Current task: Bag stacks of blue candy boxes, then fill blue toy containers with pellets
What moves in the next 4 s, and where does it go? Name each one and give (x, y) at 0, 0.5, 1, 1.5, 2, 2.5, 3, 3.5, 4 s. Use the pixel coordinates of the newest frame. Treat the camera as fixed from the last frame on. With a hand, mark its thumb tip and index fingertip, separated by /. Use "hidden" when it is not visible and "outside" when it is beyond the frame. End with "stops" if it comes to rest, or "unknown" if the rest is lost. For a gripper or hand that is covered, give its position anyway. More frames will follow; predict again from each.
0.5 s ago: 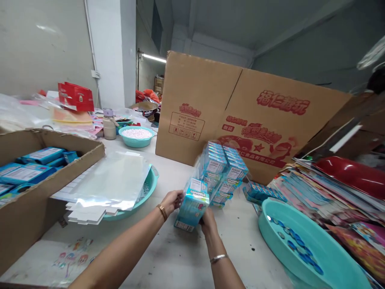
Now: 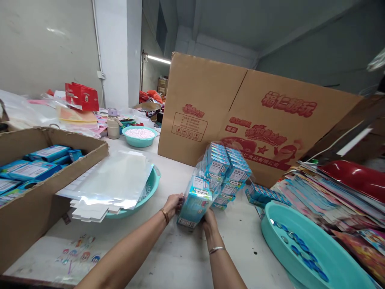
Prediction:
stack of blue candy boxes: (196, 204) (194, 205) (194, 208) (191, 233) (188, 238) (188, 241) (187, 242) (188, 239) (188, 243)
clear plastic bag: (197, 195) (197, 195) (195, 202) (191, 243) (188, 244) (188, 247) (185, 247) (187, 246) (187, 249)
left hand: (184, 190)/(185, 196) (184, 198)/(182, 204) (182, 202)/(177, 203) (182, 208)/(184, 199) (187, 194)/(187, 199) (188, 194)/(188, 193) (160, 228)/(161, 222) (190, 198)/(187, 201) (185, 195)/(184, 196)
right hand: (198, 201)/(197, 201) (197, 203)/(195, 202) (202, 211)/(201, 211) (200, 211)/(198, 205) (199, 197)/(195, 201) (199, 196)/(196, 203) (224, 245)/(214, 235) (208, 244)/(200, 230) (208, 245)/(201, 232)

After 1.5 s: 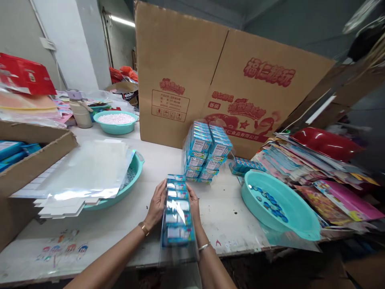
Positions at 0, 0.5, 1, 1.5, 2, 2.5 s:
stack of blue candy boxes: (177, 211) (174, 216) (175, 219) (174, 219) (175, 217) (175, 220)
left hand: (167, 191)/(168, 182) (172, 177)/(173, 182) (172, 177)/(173, 176) (145, 213)/(148, 207) (175, 181)/(173, 184) (169, 179)/(169, 180)
right hand: (185, 191)/(183, 186) (183, 178)/(180, 183) (183, 177)/(182, 184) (208, 215)/(200, 209) (193, 218)/(186, 207) (194, 218)/(187, 208)

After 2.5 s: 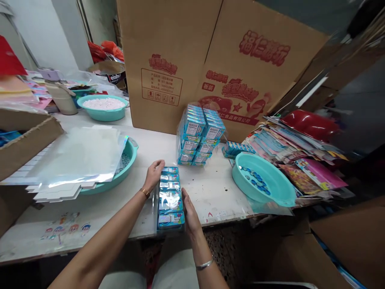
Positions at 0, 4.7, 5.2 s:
stack of blue candy boxes: (170, 198) (214, 111) (214, 111)
stack of blue candy boxes: (238, 150) (213, 191) (202, 193)
clear plastic bag: (170, 203) (214, 111) (214, 111)
right hand: (187, 195)/(181, 188) (222, 211)/(220, 198) (207, 183)/(203, 180)

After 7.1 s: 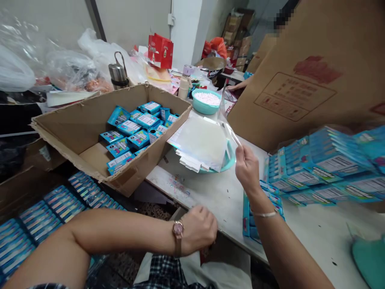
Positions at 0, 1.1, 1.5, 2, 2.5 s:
clear plastic bag: hidden (300, 269) outside outside outside
left hand: (214, 226)/(212, 219) (326, 245)/(293, 223) (301, 228)/(304, 218) (342, 244)/(336, 239) (374, 264)/(337, 266)

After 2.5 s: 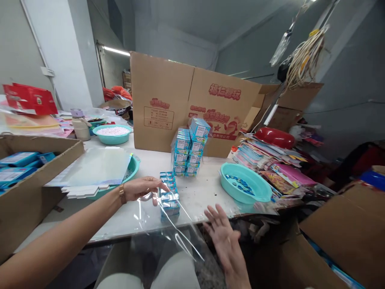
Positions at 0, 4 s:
stack of blue candy boxes: (169, 195) (166, 179)
clear plastic bag: (171, 229) (167, 159)
right hand: (232, 229)/(211, 204) (173, 159)/(172, 164)

